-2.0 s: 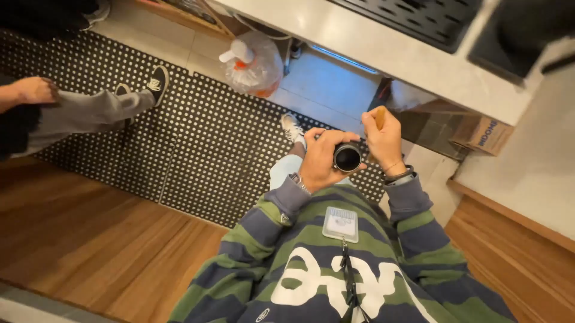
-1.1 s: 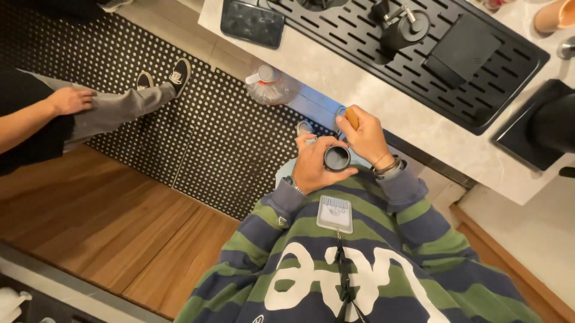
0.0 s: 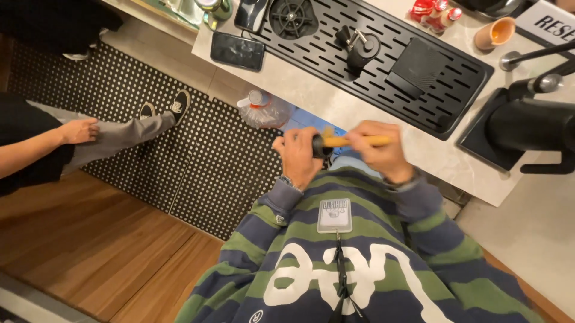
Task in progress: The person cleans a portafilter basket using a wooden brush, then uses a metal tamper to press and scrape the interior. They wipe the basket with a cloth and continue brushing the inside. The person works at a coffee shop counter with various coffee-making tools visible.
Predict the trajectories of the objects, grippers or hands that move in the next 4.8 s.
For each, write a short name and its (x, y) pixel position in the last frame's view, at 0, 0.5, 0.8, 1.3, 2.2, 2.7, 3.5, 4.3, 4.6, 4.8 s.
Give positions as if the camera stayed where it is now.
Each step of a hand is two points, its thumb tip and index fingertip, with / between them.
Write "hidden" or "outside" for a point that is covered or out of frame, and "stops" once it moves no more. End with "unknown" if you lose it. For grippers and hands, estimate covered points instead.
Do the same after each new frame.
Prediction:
small black grinder catch cup: (320, 146) (313, 118) (312, 44) (334, 10) stops
wooden brush: (357, 141) (392, 125) (413, 132) (430, 140) (375, 127) (326, 191) hidden (261, 257) (257, 250) (240, 248)
black hand coffee grinder with crank: (362, 51) (362, 51) (362, 51) (362, 51) (336, 116) (292, 182) (272, 229) (243, 226) (234, 225) (230, 224)
left hand: (313, 148)/(317, 133) (305, 129)/(309, 108) (326, 57)/(314, 26) (323, 23)/outside (309, 97)/(310, 108) (268, 194)/(259, 193) (284, 240)/(256, 232) (246, 240)/(226, 233) (235, 241)/(216, 234) (232, 241)/(210, 233)
right hand: (344, 129)/(348, 142) (394, 97)/(387, 117) (428, 111)/(413, 127) (441, 126)/(429, 135) (350, 137)/(365, 101) (303, 185)/(298, 164) (281, 251)/(269, 245) (253, 260)/(248, 253) (249, 250)/(249, 244) (229, 256)/(244, 250)

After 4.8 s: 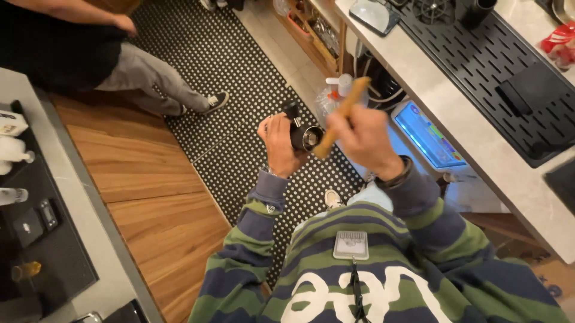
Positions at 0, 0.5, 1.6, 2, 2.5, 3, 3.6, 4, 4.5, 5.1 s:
wooden brush: (342, 117) (327, 119) (358, 117) (333, 128) (371, 129) (379, 147) (435, 142) (453, 145) (462, 141) (547, 163)
black hand coffee grinder with crank: (304, 135) (298, 133) (302, 136) (306, 126) (314, 133) (338, 144) (371, 146) (396, 149) (402, 146) (409, 147)
left hand: (301, 146)/(293, 123) (302, 136)/(294, 120) (305, 140)/(295, 123) (303, 125)/(300, 113) (307, 134)/(306, 119) (329, 151)/(337, 130) (364, 152)/(379, 129) (383, 151)/(404, 131) (394, 149)/(408, 132) (412, 147)/(414, 122)
right hand: (330, 117)/(340, 125) (316, 120)/(316, 122) (358, 109)/(351, 114) (323, 126)/(331, 133) (361, 124)/(365, 134) (367, 142)/(377, 153) (436, 136)/(431, 145) (445, 143)/(446, 156) (459, 139)/(456, 150) (568, 158)/(530, 153)

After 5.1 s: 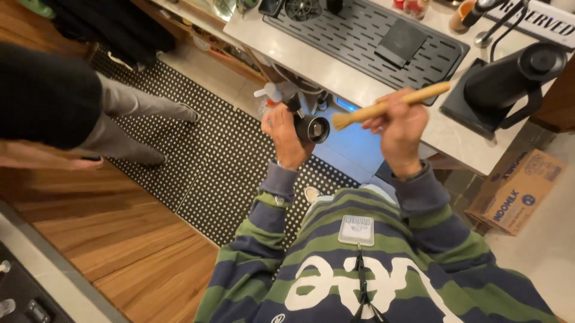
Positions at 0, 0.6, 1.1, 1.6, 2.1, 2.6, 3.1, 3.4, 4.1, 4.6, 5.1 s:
wooden brush: (389, 106) (363, 116) (337, 127) (357, 90) (354, 119) (396, 123) (414, 111) (350, 116) (359, 94) (368, 24) (366, 12)
black hand coffee grinder with crank: (310, 129) (308, 134) (307, 136) (304, 137) (320, 127) (337, 130) (322, 132) (308, 133) (280, 128) (300, 78) (317, 66)
left hand: (309, 129)/(296, 109) (318, 133)/(301, 120) (325, 140)/(306, 122) (319, 136)/(299, 120) (335, 134)/(322, 112) (334, 137)/(335, 106) (318, 137)/(314, 108) (302, 137)/(297, 111) (291, 134)/(276, 115) (309, 86)/(297, 70) (318, 74)/(313, 61)
right hand: (396, 97)/(378, 103) (366, 110)/(350, 120) (320, 132)/(317, 132) (347, 82)/(343, 98) (339, 122)/(347, 127) (380, 126)/(377, 128) (397, 109)/(395, 114) (348, 107)/(341, 127) (353, 91)/(365, 78) (352, 42)/(361, 33) (323, 57)/(334, 65)

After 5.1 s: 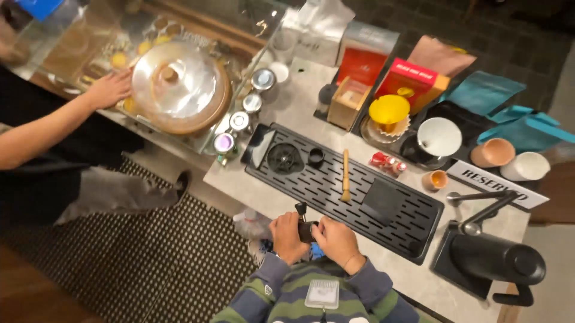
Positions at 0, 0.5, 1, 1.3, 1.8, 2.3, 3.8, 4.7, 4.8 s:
black hand coffee grinder with crank: (305, 231) (306, 226) (305, 232) (308, 226) (313, 205) (324, 211) (318, 206) stops
left hand: (306, 234)/(300, 222) (300, 233)/(303, 210) (304, 233)/(304, 211) (301, 228)/(305, 211) (302, 201)/(307, 189) (320, 199)/(322, 196) (304, 201)/(315, 191) (305, 200)/(312, 189) (301, 201)/(310, 190)
right hand: (312, 228)/(324, 235) (315, 226)/(325, 236) (314, 232)/(319, 245) (320, 229)/(323, 234) (323, 202)/(327, 212) (335, 210)/(336, 219) (329, 212)/(329, 216) (325, 216)/(325, 210) (326, 214)/(325, 209)

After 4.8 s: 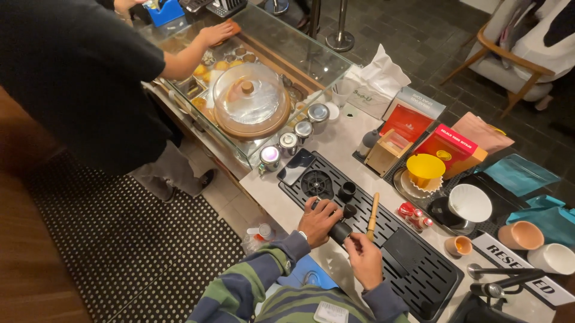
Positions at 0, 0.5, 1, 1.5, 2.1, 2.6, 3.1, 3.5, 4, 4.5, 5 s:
left hand: (327, 223)/(339, 213) (330, 229)/(341, 219) (331, 227)/(340, 217) (334, 228)/(346, 219) (332, 228)/(345, 217) (333, 228)/(344, 218) (331, 226)/(342, 216) (335, 230)/(346, 223) (328, 234)/(333, 222) (326, 234)/(332, 221) (318, 235)/(323, 224)
right hand: (347, 242)/(347, 238) (351, 243)/(346, 249) (348, 246)/(349, 240) (351, 246)/(351, 245) (355, 238)/(349, 250) (354, 240)/(348, 248) (354, 241)/(350, 244) (356, 247)/(351, 249) (346, 245)/(346, 238) (346, 244)/(346, 241) (340, 239)/(338, 239)

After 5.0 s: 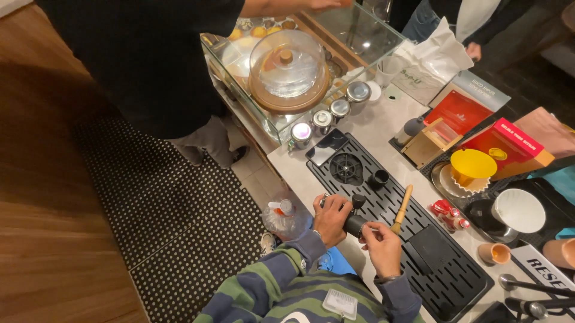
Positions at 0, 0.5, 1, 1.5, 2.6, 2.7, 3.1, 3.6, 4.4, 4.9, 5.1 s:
black hand coffee grinder with crank: (353, 224) (352, 221) (354, 216) (353, 224) (337, 216) (339, 215) (323, 200) (308, 195) (287, 207) (294, 215) (296, 216)
left hand: (342, 219)/(348, 210) (343, 219)/(346, 206) (348, 217)/(349, 202) (357, 230)/(349, 217) (332, 224)/(332, 204) (325, 217)/(334, 201) (331, 207)/(328, 200) (296, 203)/(306, 182) (279, 221)/(288, 199) (286, 229)/(296, 208) (288, 231)/(299, 210)
right hand: (365, 228)/(363, 227) (362, 232)/(358, 229) (365, 227)/(366, 219) (366, 226)/(365, 219) (359, 206)/(348, 205) (352, 206)/(341, 203) (335, 202)/(329, 201) (327, 205)/(328, 201) (316, 202)/(335, 195) (322, 224)/(342, 219) (328, 230)/(338, 230)

